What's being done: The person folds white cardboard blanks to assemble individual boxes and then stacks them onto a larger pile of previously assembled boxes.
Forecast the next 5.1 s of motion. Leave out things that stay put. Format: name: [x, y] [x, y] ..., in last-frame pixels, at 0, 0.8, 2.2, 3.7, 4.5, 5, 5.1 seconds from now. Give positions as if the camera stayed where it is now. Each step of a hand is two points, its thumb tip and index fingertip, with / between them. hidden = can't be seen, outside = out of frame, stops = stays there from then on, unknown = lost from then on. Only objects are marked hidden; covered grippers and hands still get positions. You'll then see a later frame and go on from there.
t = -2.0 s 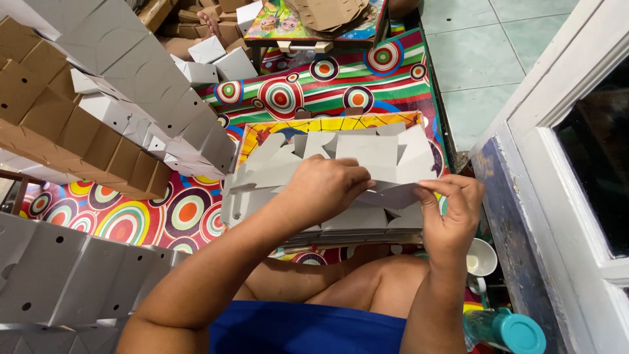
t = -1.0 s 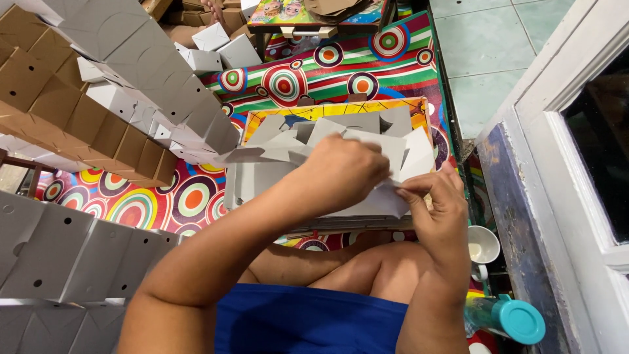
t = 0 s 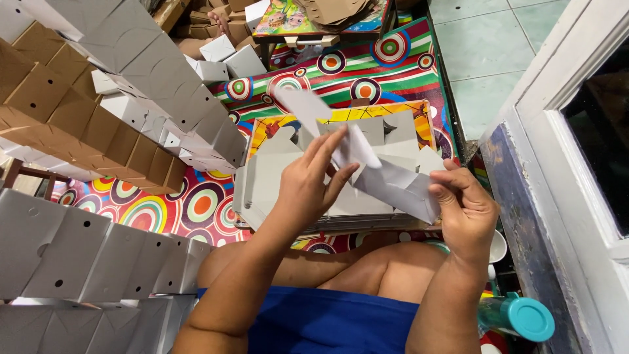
white cardboard box blank (folds into a box): [366, 165] [373, 156] [360, 161] [333, 184] [344, 196] [352, 206] [352, 209]
left hand: [354, 164]/[343, 127] [376, 180]/[374, 150] [296, 179]/[333, 182] [296, 228]/[300, 225] [311, 238]/[293, 160] [322, 212]/[292, 159] [322, 214]/[293, 161]
right hand: [429, 183]/[434, 176] [409, 186]/[411, 182] [434, 190]/[448, 147] [418, 172]/[432, 148] [371, 203]/[391, 159] [358, 202]/[381, 169] [356, 202]/[379, 171]

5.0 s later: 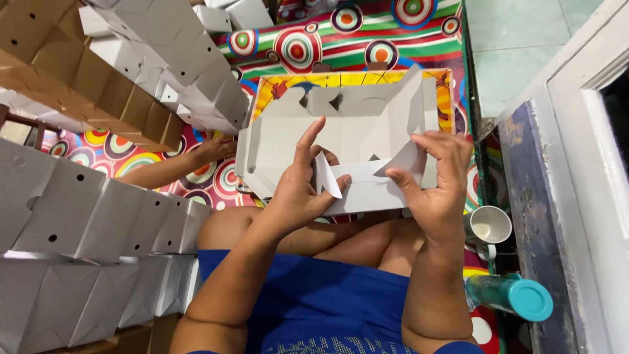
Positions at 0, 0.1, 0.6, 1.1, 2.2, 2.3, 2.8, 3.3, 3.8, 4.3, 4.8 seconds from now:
white cardboard box blank (folds into a box): [378, 177] [378, 180] [378, 183] [379, 175] [368, 176] [368, 175] [369, 179] [387, 145] [343, 136] [352, 142] [344, 144]
left hand: [343, 181]/[315, 119] [344, 183]/[317, 121] [356, 192]/[338, 128] [359, 212]/[338, 119] [357, 180]/[341, 157] [358, 179]/[349, 154] [355, 176]/[363, 163] [317, 181]/[314, 149] [259, 164]/[311, 138] [296, 165]/[330, 154] [299, 167]/[339, 158]
right hand: [385, 173]/[414, 138] [383, 173]/[412, 141] [392, 175]/[396, 157] [368, 232]/[385, 154] [367, 221]/[371, 158] [367, 221]/[369, 159] [367, 225]/[368, 161] [367, 199]/[415, 151] [396, 250]/[394, 206] [401, 186]/[411, 159] [372, 183]/[382, 165]

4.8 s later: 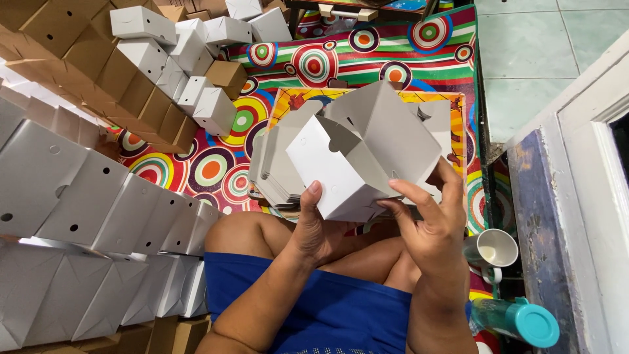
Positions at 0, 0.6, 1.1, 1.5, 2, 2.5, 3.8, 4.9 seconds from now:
white cardboard box blank (folds into a box): [359, 157] [362, 158] [347, 160] [361, 188] [353, 202] [348, 203] [349, 208] [332, 205]
left hand: [315, 176]/[351, 170] [320, 180]/[352, 174] [321, 184]/[359, 168] [360, 245]/[314, 165] [357, 253]/[337, 188] [350, 254]/[332, 196] [350, 259]/[334, 195] [315, 227]/[299, 159]
right hand: [384, 196]/[395, 180] [387, 208]/[405, 198] [382, 210]/[415, 172] [412, 220]/[411, 175] [391, 200]/[380, 175] [397, 192]/[373, 187] [381, 213]/[363, 198] [351, 230]/[363, 158]

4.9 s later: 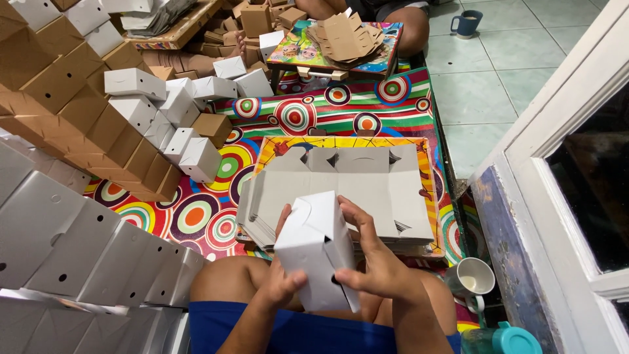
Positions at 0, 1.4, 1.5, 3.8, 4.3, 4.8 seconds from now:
white cardboard box blank (folds into a box): [317, 251] [326, 213] [330, 214] hidden hidden outside
left hand: [302, 274]/[284, 208] [332, 275]/[281, 211] [333, 274]/[282, 209] unknown
right hand: [336, 274]/[343, 205] [317, 236]/[348, 198] [324, 229]/[345, 199] [361, 190]/[368, 177] unknown

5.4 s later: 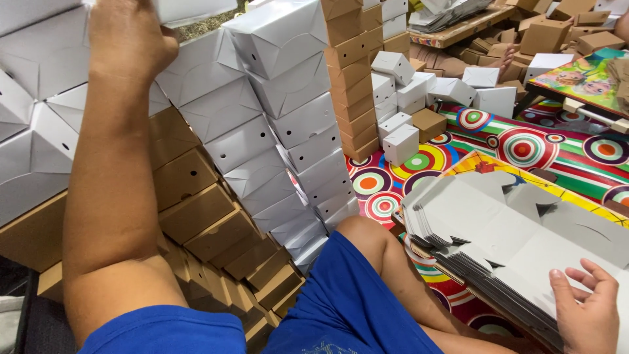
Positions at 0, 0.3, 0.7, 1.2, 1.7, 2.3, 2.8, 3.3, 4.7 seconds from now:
white cardboard box blank (folds into a box): [192, 10] [190, 19] [190, 23] [195, 25] [195, 25] [195, 25] hidden hidden hidden
flat white cardboard blank: [526, 241] [526, 241] [526, 241] [526, 241] [526, 241] [526, 241] [526, 241] [570, 256] [583, 265]
left hand: [162, 27]/[150, 12] [147, 37]/[143, 14] [151, 48]/[146, 30] [160, 64]/[131, 15] unknown
right hand: [555, 271]/[585, 264] [549, 273]/[581, 265] [547, 274]/[578, 265] [539, 273]/[566, 261] [560, 278]/[582, 268] [620, 312]/outside outside outside outside

